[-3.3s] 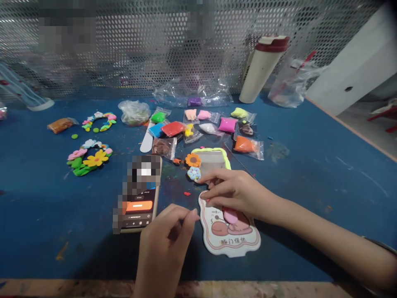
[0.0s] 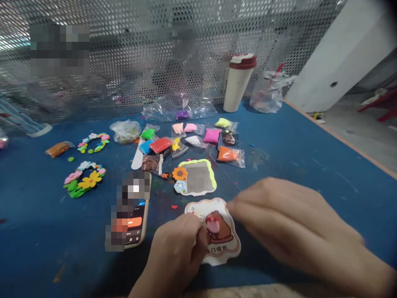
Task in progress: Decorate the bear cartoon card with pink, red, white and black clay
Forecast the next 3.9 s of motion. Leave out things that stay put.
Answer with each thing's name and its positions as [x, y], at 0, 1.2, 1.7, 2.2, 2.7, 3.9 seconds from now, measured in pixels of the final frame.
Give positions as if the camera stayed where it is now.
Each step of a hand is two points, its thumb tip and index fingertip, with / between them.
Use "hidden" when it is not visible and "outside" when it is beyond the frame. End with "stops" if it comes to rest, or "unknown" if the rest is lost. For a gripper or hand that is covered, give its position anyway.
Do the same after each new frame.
bag of brown clay: [151, 164] [151, 164] [150, 157] [200, 131] stops
lump of black clay: [166, 176] [166, 176] [166, 176] hidden hidden [204, 187]
left hand: [196, 226]/[199, 244] [200, 237]/[213, 237] [200, 240]/[214, 236] [156, 180]/[166, 173] [163, 175]/[165, 179] [205, 191]/[200, 199]
right hand: [237, 214]/[226, 207] [199, 138]/[189, 135] [156, 151]/[153, 143] [197, 132]/[199, 126] [201, 139]/[203, 139] [209, 194]/[210, 207]

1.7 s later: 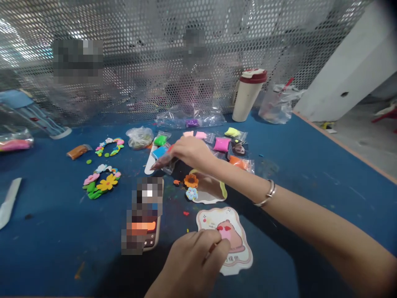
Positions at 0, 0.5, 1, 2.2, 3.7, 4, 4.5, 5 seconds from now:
bag of brown clay: [165, 163] [212, 140] stops
lump of black clay: [179, 183] hidden hidden [219, 198] [223, 217] [227, 222] [226, 219] hidden
left hand: [216, 248]/[229, 245] [171, 186]/[180, 180] [178, 181]/[180, 185] [225, 201]/[219, 209] [220, 220]/[222, 228] [230, 227]/[222, 241] [232, 221]/[223, 228] [181, 198]/[183, 199]
right hand: [172, 158]/[168, 150] [210, 141]/[211, 135] [215, 149]/[216, 149] [228, 204]/[228, 217] [250, 239]/[218, 230] [239, 226]/[229, 229] [233, 208]/[229, 217] [234, 203]/[234, 210]

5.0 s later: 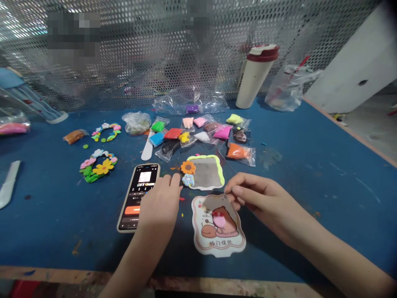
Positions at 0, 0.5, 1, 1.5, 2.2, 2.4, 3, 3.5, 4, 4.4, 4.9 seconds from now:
left hand: [176, 184]/[177, 185] [175, 186]/[177, 184] [174, 195]/[176, 195] [174, 192]/[175, 187] [221, 220]/[232, 211] [222, 218]/[235, 213] [222, 210]/[226, 215] [221, 212]/[227, 215] [219, 214]/[229, 205] [222, 223]/[231, 214] [199, 199]/[205, 201]
right hand: [229, 188]/[228, 195] [231, 180]/[239, 197] [228, 185]/[221, 190] [226, 192]/[226, 201] [231, 214]/[224, 226] [231, 214]/[222, 225] [234, 212]/[227, 209] [234, 214]/[225, 210] [234, 211]/[228, 218] [233, 214]/[228, 224] [238, 202]/[231, 204]

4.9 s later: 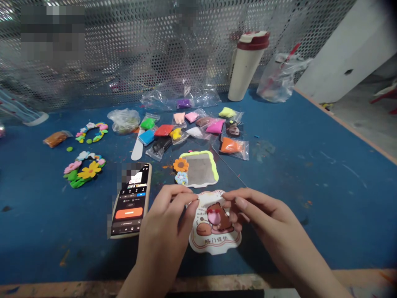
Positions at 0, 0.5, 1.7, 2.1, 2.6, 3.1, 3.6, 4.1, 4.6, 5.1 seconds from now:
thin metal rod: [237, 175] [237, 175] [237, 175] [237, 175] [237, 175] [238, 179] [238, 177] [293, 184] [303, 167] [225, 189]
left hand: [191, 199]/[198, 201] [195, 200]/[201, 201] [208, 204]/[219, 199] [216, 222]/[225, 212] [203, 205]/[214, 211] [198, 203]/[205, 207] [204, 205]/[208, 211] [215, 197]/[209, 207] [210, 200]/[211, 205] [210, 193]/[217, 199]
right hand: [231, 199]/[224, 201] [229, 201]/[228, 208] [229, 197]/[219, 214] [227, 216]/[213, 226] [225, 168]/[226, 162] [218, 177]/[219, 167] [229, 159]/[231, 164] [315, 171]/[326, 178] [254, 232]/[248, 238] [231, 188]/[223, 195]

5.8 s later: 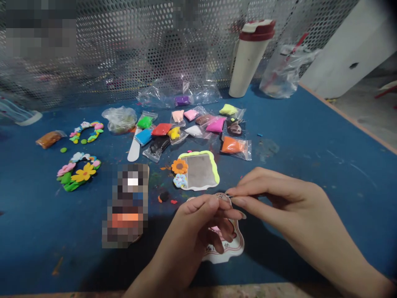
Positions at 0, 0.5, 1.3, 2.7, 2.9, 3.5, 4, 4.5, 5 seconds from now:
thin metal rod: [231, 198] [227, 194] [224, 201] [217, 210] [217, 210] [216, 209] [231, 202] [253, 226] [255, 229]
left hand: [220, 196]/[237, 216] [218, 194]/[234, 210] [208, 191]/[223, 204] [210, 194]/[225, 209] [209, 194]/[224, 211] [210, 194]/[224, 209] [193, 187]/[207, 197] [207, 242]/[211, 254] [224, 254]/[216, 261]
right hand: [231, 197]/[230, 203] [236, 191]/[232, 197] [232, 201]/[227, 210] [225, 211]/[232, 228] [223, 209]/[230, 228] [223, 209]/[232, 228] [240, 204]/[240, 217] [236, 223]/[227, 229] [239, 221]/[232, 229]

